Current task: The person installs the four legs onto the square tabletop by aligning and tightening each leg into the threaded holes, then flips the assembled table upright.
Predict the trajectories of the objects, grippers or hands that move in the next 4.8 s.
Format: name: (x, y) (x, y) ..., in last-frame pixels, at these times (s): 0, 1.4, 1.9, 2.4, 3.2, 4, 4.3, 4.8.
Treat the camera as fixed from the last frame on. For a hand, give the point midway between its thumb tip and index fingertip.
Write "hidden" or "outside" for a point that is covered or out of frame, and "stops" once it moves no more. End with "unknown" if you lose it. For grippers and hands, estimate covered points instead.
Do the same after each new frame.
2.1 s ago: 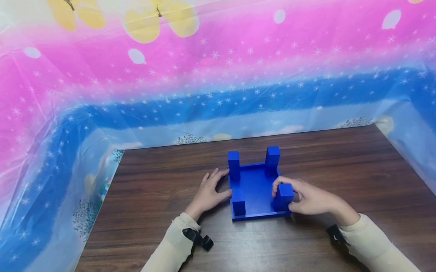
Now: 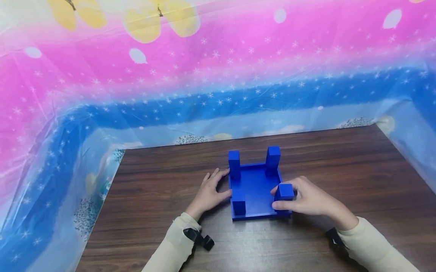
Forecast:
blue square tabletop with attached legs: (259, 192) (258, 191) (258, 192) (257, 199) (263, 205) stops
blue table leg: (284, 197) (283, 197) (283, 199) (282, 191) (282, 169) (280, 164) stops
left hand: (227, 178) (234, 210) (238, 203) (236, 201) (234, 189) (225, 192) (232, 201) (232, 204)
right hand: (266, 198) (270, 202) (266, 202) (266, 198) (269, 177) (284, 183) (278, 198) (277, 202)

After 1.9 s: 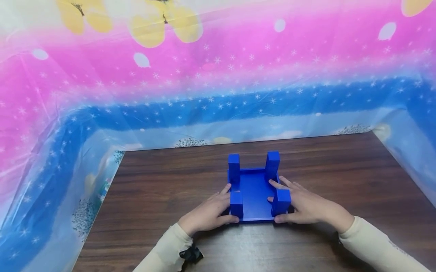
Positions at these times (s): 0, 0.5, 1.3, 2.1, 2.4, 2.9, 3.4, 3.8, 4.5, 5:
blue square tabletop with attached legs: (256, 196) (255, 202) (261, 208) (259, 205) (259, 205) (260, 205) (258, 198) (259, 191) (258, 187) (259, 188)
blue table leg: (281, 202) (280, 194) (280, 173) (278, 168) (278, 168) (278, 168) (276, 158) hidden hidden hidden
left hand: (236, 206) (235, 204) (233, 192) (224, 194) (230, 203) (230, 206) (222, 205) (220, 195) (225, 188) (224, 177)
right hand: (264, 205) (264, 201) (267, 180) (282, 186) (276, 201) (275, 205) (277, 199) (280, 189) (279, 181) (279, 175)

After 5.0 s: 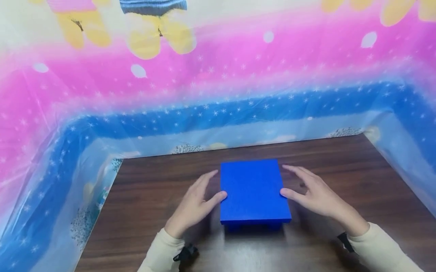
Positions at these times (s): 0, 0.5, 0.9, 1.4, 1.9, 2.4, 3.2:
left hand: (220, 180) (228, 186) (228, 184) (234, 181) stops

